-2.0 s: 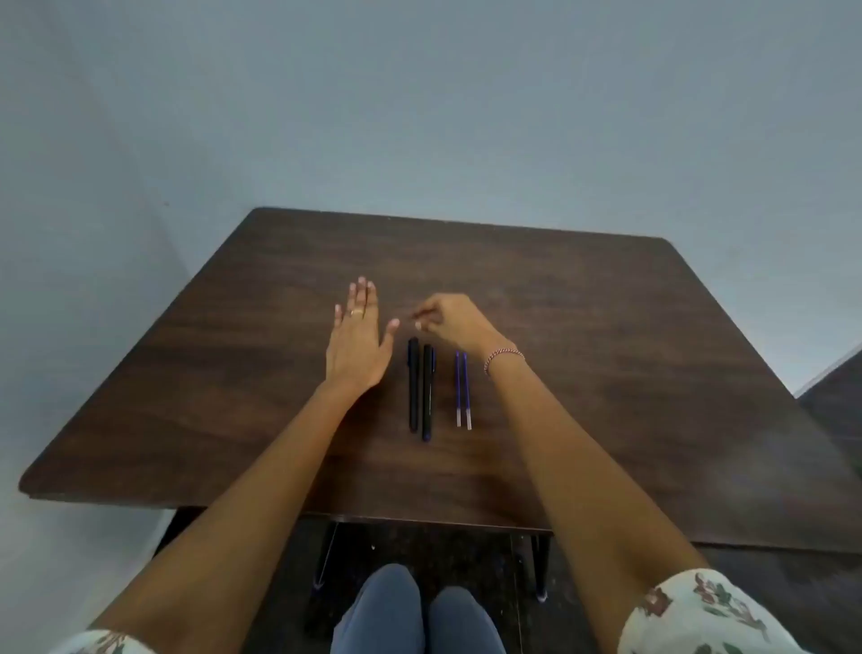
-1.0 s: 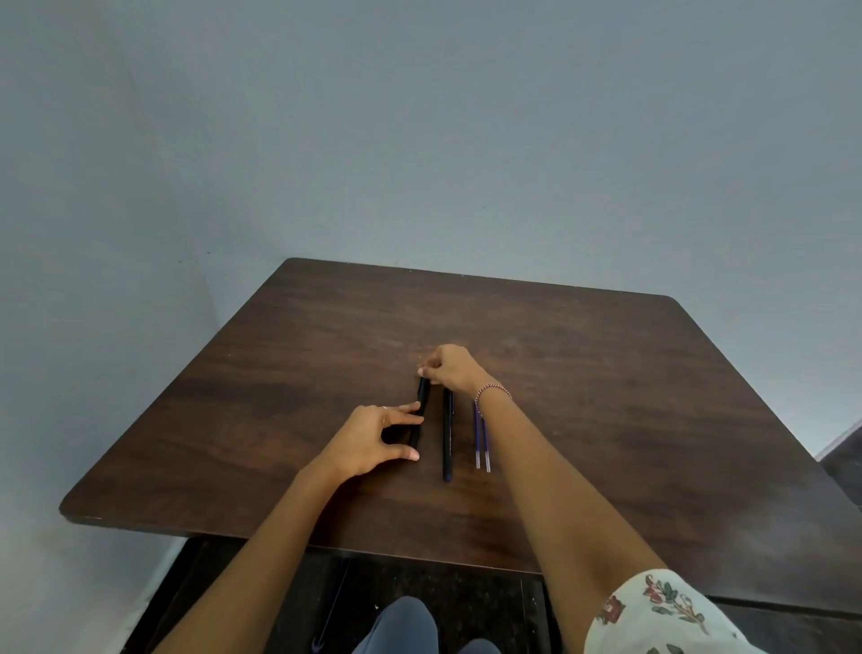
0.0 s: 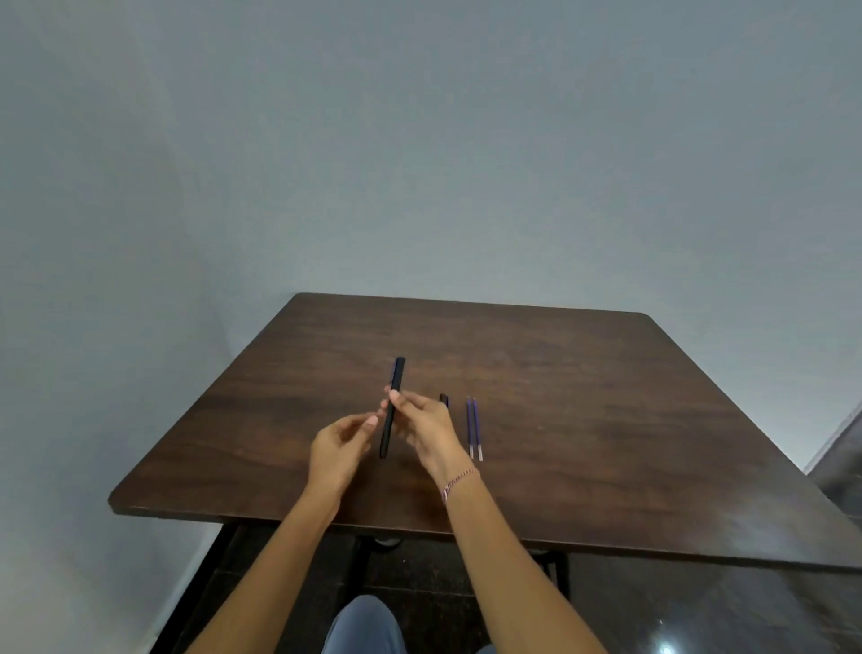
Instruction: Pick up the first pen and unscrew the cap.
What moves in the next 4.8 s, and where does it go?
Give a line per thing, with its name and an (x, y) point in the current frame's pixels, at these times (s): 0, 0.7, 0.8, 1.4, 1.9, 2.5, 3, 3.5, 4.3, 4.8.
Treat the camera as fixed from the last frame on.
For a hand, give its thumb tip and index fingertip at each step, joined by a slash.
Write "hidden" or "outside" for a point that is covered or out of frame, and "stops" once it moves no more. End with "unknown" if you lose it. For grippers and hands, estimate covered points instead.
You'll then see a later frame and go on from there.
black pen barrel: (387, 430) (386, 449) (388, 449) (387, 449) (380, 450) (378, 452) (359, 454) stops
black pen cap: (399, 372) (394, 386) (395, 385) (394, 377) (383, 381) (390, 393) (396, 403) stops
black and blue pen tip section: hidden hidden hidden hidden (388, 393) (382, 394) (364, 394) stops
left hand: (375, 420)/(378, 412) (389, 390)/(409, 384) (391, 388)/(413, 383) (395, 379)/(412, 378) (382, 388)/(379, 385) (388, 391)/(376, 395) (361, 383)/(385, 377) (364, 391)/(382, 383) (362, 387)/(378, 378) (355, 386)/(377, 377)
right hand: (390, 395)/(383, 392) (388, 422)/(375, 423) (388, 423)/(376, 425) (386, 425)/(374, 429) (377, 431)/(369, 424) (376, 432)/(371, 419) (360, 428)/(350, 424) (363, 433)/(352, 425) (357, 440)/(354, 425) (356, 441)/(350, 426)

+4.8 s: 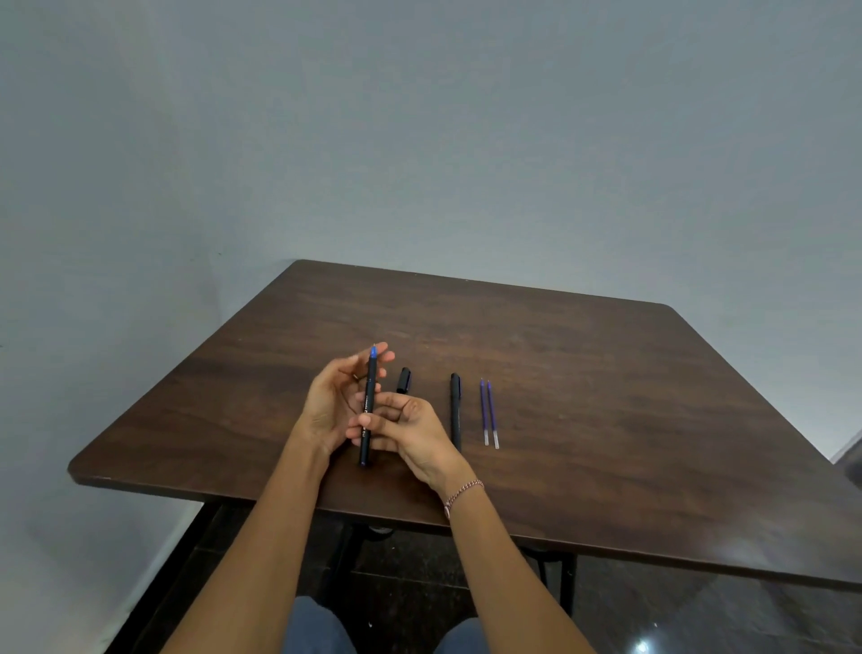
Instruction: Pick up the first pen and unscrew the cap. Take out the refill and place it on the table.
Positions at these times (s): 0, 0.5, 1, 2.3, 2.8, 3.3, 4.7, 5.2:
black pen barrel: (366, 432) (366, 431) (367, 427) (368, 426) (366, 428) (357, 443) (371, 417) (374, 414)
black and blue pen tip section: (373, 364) (371, 363) (375, 359) (370, 359) (354, 355) (327, 350) hidden hidden
blue ink refill: hidden hidden hidden hidden (360, 381) (342, 388) (371, 364) (376, 367)
left hand: (362, 357)/(388, 348) (375, 364)/(387, 345) (375, 366)/(386, 343) (367, 360)/(371, 331) (356, 353)/(349, 332) (324, 345)/(319, 332) (362, 351)/(359, 352) (377, 356)/(377, 353)
right hand: (360, 418)/(354, 401) (362, 417)/(357, 399) (362, 414)/(357, 396) (361, 412)/(362, 386) (357, 423)/(359, 388) (346, 440)/(345, 402) (363, 414)/(369, 386) (365, 412)/(373, 388)

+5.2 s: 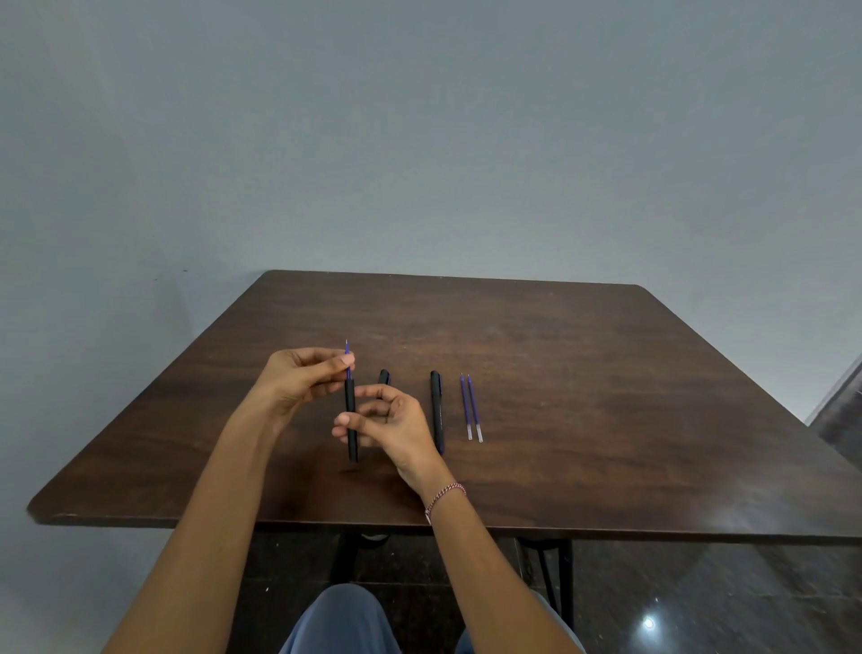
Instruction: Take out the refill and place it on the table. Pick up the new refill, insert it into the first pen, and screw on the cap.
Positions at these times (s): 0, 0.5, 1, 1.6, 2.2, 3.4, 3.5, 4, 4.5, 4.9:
black pen barrel: (352, 421) (349, 426) (349, 428) (349, 426) (349, 424) (412, 379) (405, 381) (405, 385) (409, 387) (412, 392)
blue ink refill: (349, 372) (335, 362) (303, 351) (291, 411) stops
blue ink refill: (474, 409) (474, 409) (474, 409) (474, 409) (474, 409) (474, 409) (474, 409) (474, 407) (490, 411) (499, 389)
left hand: (349, 361)/(349, 358) (325, 323)/(321, 321) (292, 318)/(284, 314) (305, 381)/(298, 382) (308, 377)/(295, 379) (416, 400)/(407, 379) (411, 400)/(400, 381) (410, 404)/(401, 385) (411, 405)/(405, 387) (412, 408)/(407, 390)
right hand: (341, 420)/(349, 394) (336, 424)/(345, 399) (336, 426)/(346, 399) (336, 424)/(348, 406) (334, 422)/(346, 405) (433, 367)/(444, 365) (461, 366)/(468, 365) (471, 393)/(476, 387) (499, 388)/(495, 384) (496, 373)/(493, 366)

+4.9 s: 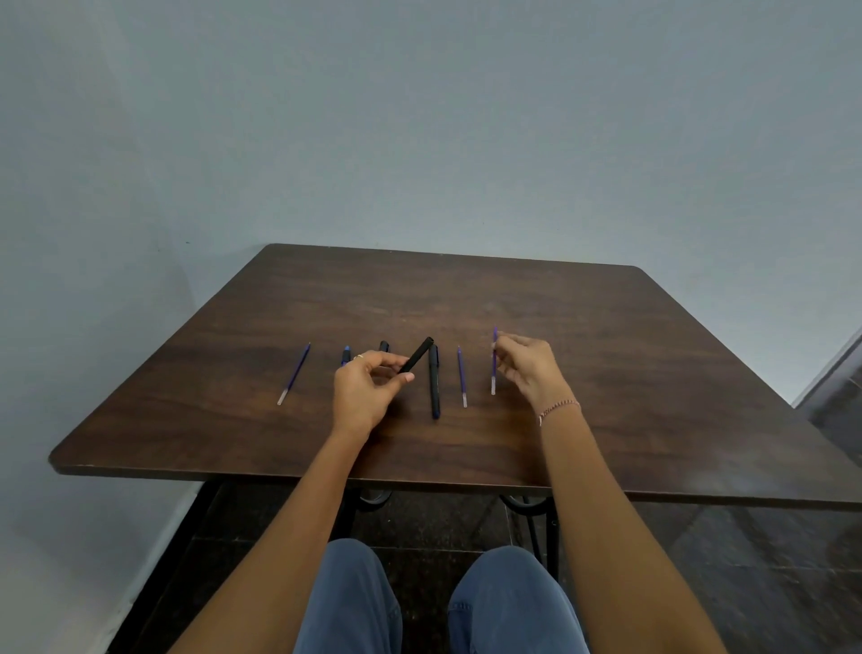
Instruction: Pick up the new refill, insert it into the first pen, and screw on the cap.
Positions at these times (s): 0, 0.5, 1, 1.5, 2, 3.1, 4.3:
black pen barrel: (411, 361) (417, 371) (418, 374) (420, 372) (419, 372) (365, 345) (355, 351)
black and blue pen tip section: (346, 355) (346, 355) (346, 355) (346, 355) (346, 355) hidden (353, 330)
blue ink refill: (494, 361) (487, 345) (494, 339) (465, 347) (452, 349) (378, 306) (367, 311)
left hand: (410, 377)/(406, 360) (413, 385)/(413, 366) (414, 388)/(415, 369) (414, 387)/(414, 368) (416, 387)/(415, 367) (373, 364)/(359, 347) (363, 371)/(351, 356)
right hand: (492, 346)/(490, 339) (496, 337)/(508, 325) (502, 334)/(515, 324) (473, 343)/(484, 328) (462, 343)/(456, 341) (409, 303)/(406, 299) (353, 333)/(356, 324)

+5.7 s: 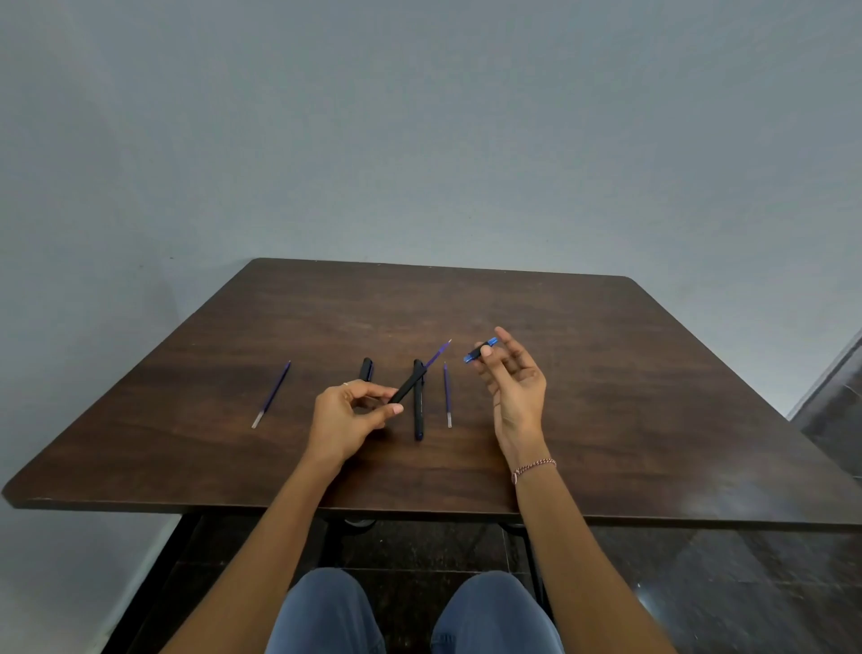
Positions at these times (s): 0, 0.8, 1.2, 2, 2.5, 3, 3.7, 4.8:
black and blue pen tip section: (480, 351) (480, 347) (481, 346) (451, 364) (448, 363) (457, 371) (455, 372) (451, 365)
right hand: (481, 352)/(495, 331) (478, 348)/(491, 331) (478, 348)/(493, 331) (449, 365)/(461, 346) (449, 368)/(454, 336) (450, 371)/(456, 345) (449, 375)/(462, 357) (465, 359)/(451, 344)

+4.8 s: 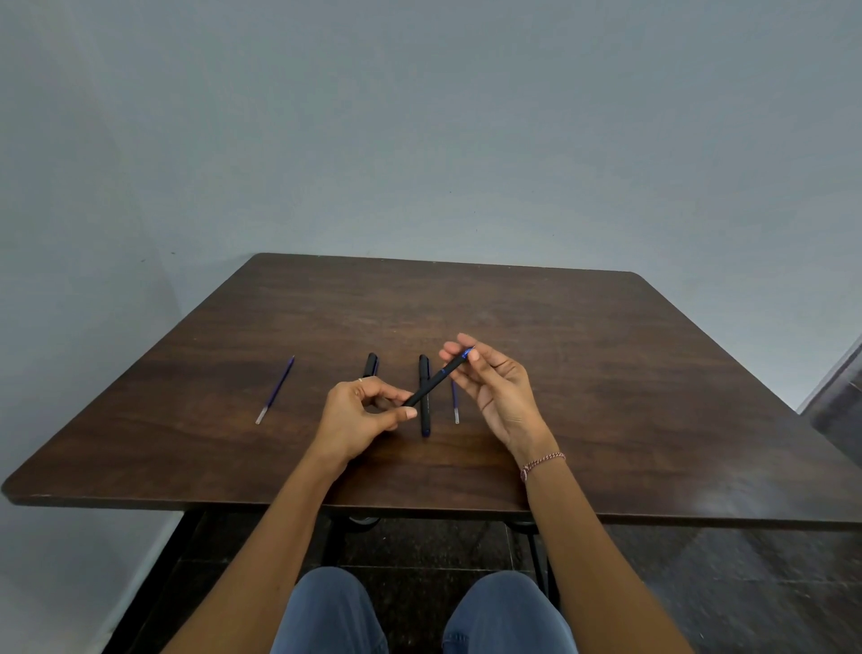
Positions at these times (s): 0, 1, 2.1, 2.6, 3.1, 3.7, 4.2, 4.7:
black pen barrel: (418, 395) (420, 402) (418, 397) (418, 398) (366, 367) (369, 360) (401, 386) (404, 388)
black pen cap: (370, 365) (370, 365) (370, 365) (370, 365) (368, 359) (365, 353) (470, 331) (468, 332)
black and blue pen tip section: (458, 360) (464, 370) (456, 361) (460, 366) (370, 307) (369, 307) (438, 344) (443, 353)
left hand: (415, 414)/(412, 396) (416, 421)/(411, 403) (414, 417)/(411, 399) (416, 416)/(412, 399) (371, 376)/(360, 363) (374, 376)/(364, 364) (406, 400)/(398, 384) (404, 402)/(398, 387)
right hand: (472, 355)/(458, 339) (461, 368)/(467, 348) (459, 368)/(452, 342) (455, 369)/(457, 353) (395, 335)/(391, 332) (376, 351)/(373, 348) (478, 332)/(485, 320) (474, 337)/(480, 321)

